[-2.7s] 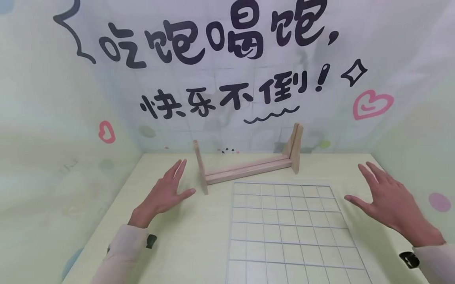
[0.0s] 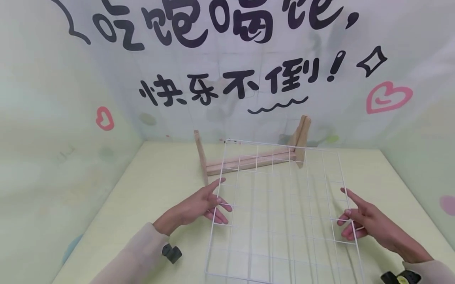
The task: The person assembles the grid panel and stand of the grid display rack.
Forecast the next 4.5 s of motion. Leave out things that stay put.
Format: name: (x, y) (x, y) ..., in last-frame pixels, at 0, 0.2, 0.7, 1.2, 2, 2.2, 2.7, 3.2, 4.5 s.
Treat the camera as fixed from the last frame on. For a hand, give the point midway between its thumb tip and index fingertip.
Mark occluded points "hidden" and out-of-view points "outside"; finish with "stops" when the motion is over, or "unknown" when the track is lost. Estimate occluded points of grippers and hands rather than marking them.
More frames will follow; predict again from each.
white wire grid panel: (282, 211) (283, 206) (282, 198) (281, 184) (282, 175) (284, 175) (284, 167) (287, 161) (293, 157)
left hand: (217, 190) (217, 186) (217, 175) (215, 168) (219, 155) (219, 157) (218, 153) (224, 148) (225, 149)
right hand: (337, 197) (337, 194) (336, 184) (335, 176) (342, 172) (344, 171) (350, 162) (301, 172) (276, 158)

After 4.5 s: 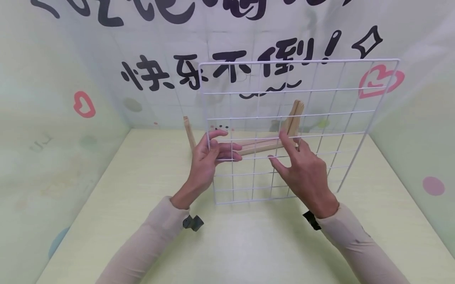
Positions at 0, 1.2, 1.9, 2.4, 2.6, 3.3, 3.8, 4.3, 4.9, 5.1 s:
white wire grid panel: (287, 144) (298, 137) (304, 134) (309, 130) (309, 128) (313, 119) (311, 116) (309, 109) (308, 95) (305, 91)
wooden rack stand: (245, 148) (245, 148) (245, 148) (243, 149) (243, 148) (244, 151) (246, 153) (256, 159) (263, 165) (266, 166)
left hand: (217, 137) (206, 127) (180, 129) (189, 137) (188, 137) (187, 138) (188, 140) (197, 144) (202, 148) (205, 149)
right hand: (269, 146) (276, 136) (280, 131) (282, 128) (283, 126) (288, 116) (287, 114) (286, 109) (283, 95) (281, 91)

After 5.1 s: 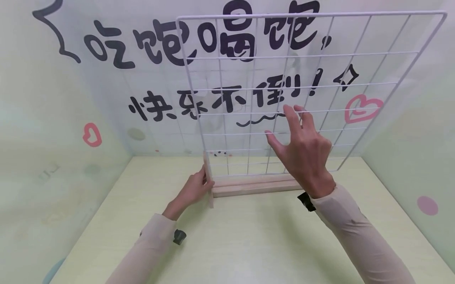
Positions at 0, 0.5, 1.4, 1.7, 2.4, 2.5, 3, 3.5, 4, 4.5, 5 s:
white wire grid panel: (291, 118) (289, 104) (286, 92) (285, 93) (285, 100) (285, 101) (282, 108) (280, 114) (280, 116) (278, 117) (280, 122)
left hand: (205, 171) (205, 171) (206, 170) (207, 170) (207, 170) (207, 169) (207, 169) (208, 155) (207, 105) (206, 108) (208, 111)
right hand: (271, 118) (267, 105) (265, 94) (264, 95) (264, 101) (263, 103) (262, 109) (261, 115) (261, 116) (274, 113) (347, 96)

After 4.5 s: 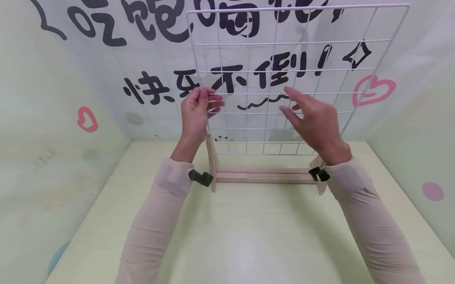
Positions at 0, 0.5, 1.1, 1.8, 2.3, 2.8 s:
white wire grid panel: (283, 100) (285, 107) (283, 112) (281, 120) (279, 127) (278, 132)
left hand: (205, 91) (207, 94) (208, 101) (209, 109) (210, 115) (210, 121)
right hand: (279, 96) (360, 76) (356, 86) (348, 93) (344, 102) (340, 107)

